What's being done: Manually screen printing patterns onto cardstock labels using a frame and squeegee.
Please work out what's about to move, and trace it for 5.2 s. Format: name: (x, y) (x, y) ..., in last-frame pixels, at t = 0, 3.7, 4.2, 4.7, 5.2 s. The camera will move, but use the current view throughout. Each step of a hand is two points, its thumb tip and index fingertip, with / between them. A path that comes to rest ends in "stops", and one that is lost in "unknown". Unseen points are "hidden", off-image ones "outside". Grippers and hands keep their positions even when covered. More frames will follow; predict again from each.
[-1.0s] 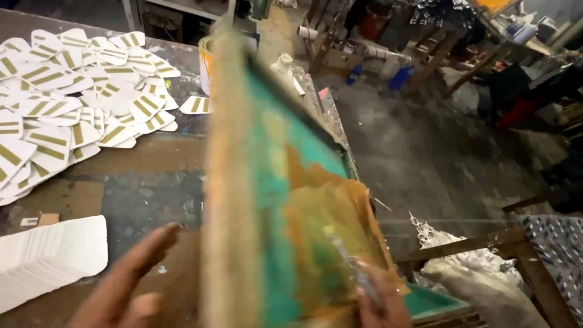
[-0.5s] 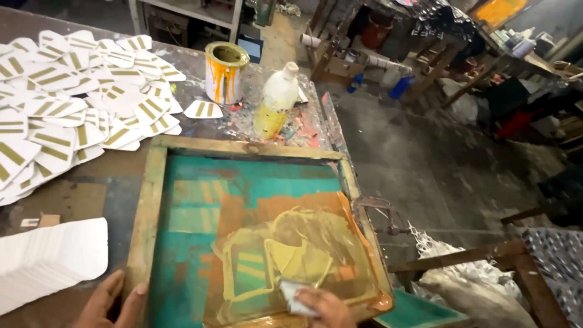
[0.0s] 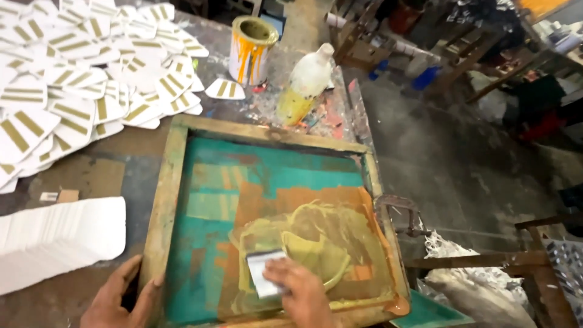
wooden screen printing frame with green mesh: (269, 228) hidden hidden (249, 225) (273, 227)
small squeegee: (267, 273) hidden hidden (343, 237) (341, 269)
white cardstock label: (102, 228) (268, 264) (267, 271) hidden hidden
left hand: (158, 284)/(138, 260) (287, 323)/(275, 272) (258, 280)/(267, 257) (127, 297)/(154, 263) (136, 268)/(154, 240)

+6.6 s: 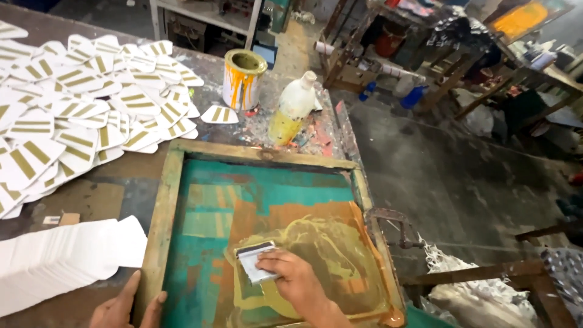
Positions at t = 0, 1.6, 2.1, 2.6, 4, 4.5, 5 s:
wooden screen printing frame with green mesh: (266, 239) hidden hidden (295, 213) hidden hidden (395, 175)
small squeegee: (258, 261) hidden hidden (351, 295) hidden hidden hidden
white cardstock label: (128, 241) (122, 252) (260, 264) hidden (261, 283) (86, 121) hidden
white cardstock label: hidden hidden (96, 251) (96, 251) (96, 251) (108, 244) (238, 254)
left hand: (159, 300)/(137, 276) (171, 284)/(140, 256) (290, 324)/(273, 274) (178, 294)/(182, 257) (265, 254)/(261, 240) (129, 240)/(110, 229) (258, 314)/(242, 270)

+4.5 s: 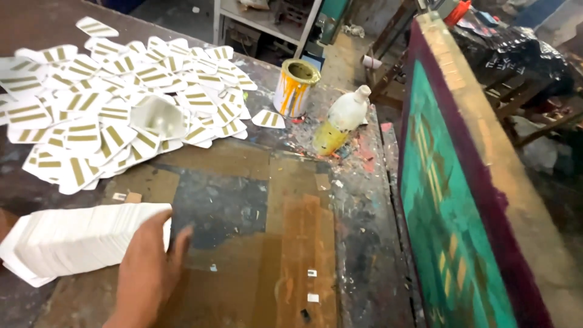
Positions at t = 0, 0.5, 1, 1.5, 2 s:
wooden screen printing frame with green mesh: hidden (432, 194) (430, 217) (304, 239) (297, 245)
small squeegee: hidden hidden hidden (331, 315) (292, 280)
white cardstock label: (157, 228) (266, 253) (287, 275) hidden hidden
left hand: (180, 226)/(164, 214) (283, 314)/(271, 269) outside/(306, 296) (181, 261)/(186, 241) (198, 279)/(179, 254)

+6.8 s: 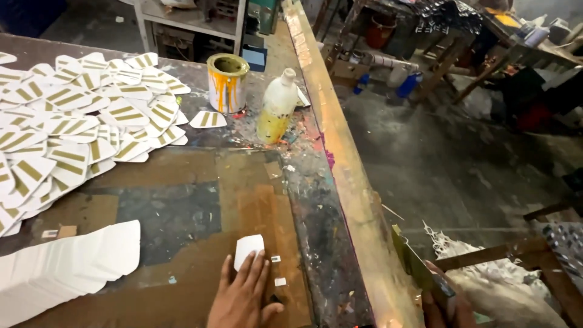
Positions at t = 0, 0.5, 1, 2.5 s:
white cardstock label: (250, 253) (261, 264) (264, 258) hidden
left hand: (283, 307)/(264, 262) (286, 316)/(270, 268) (257, 294)/(257, 267) (158, 286)/(135, 270)

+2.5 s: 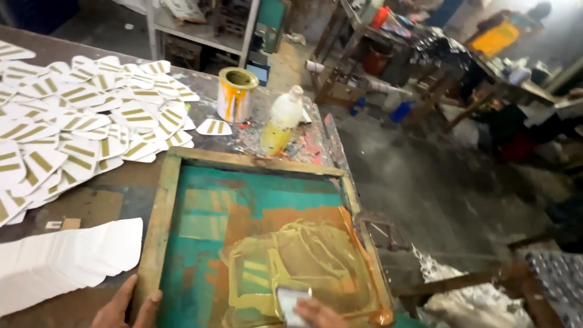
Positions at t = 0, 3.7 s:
left hand: (152, 293)/(131, 275) (194, 293)/(201, 241)

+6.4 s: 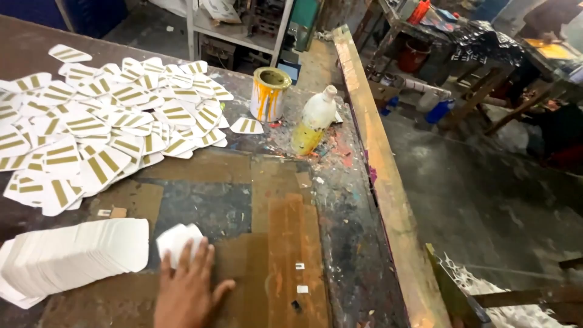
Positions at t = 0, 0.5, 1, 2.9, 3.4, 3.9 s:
wooden screen printing frame with green mesh: hidden hidden (343, 202) hidden hidden (310, 214)
small squeegee: hidden hidden (417, 282) hidden hidden (365, 288)
white cardstock label: (178, 244) (265, 253) (291, 263) (291, 263) hidden hidden
white cardstock label: (191, 237) (149, 235) (149, 235) (149, 235) (268, 256) hidden
left hand: (230, 282)/(206, 243) (301, 318)/(280, 264) (285, 307)/(271, 256) (202, 216)/(194, 207) (301, 312)/(280, 264) (237, 289)/(235, 243)

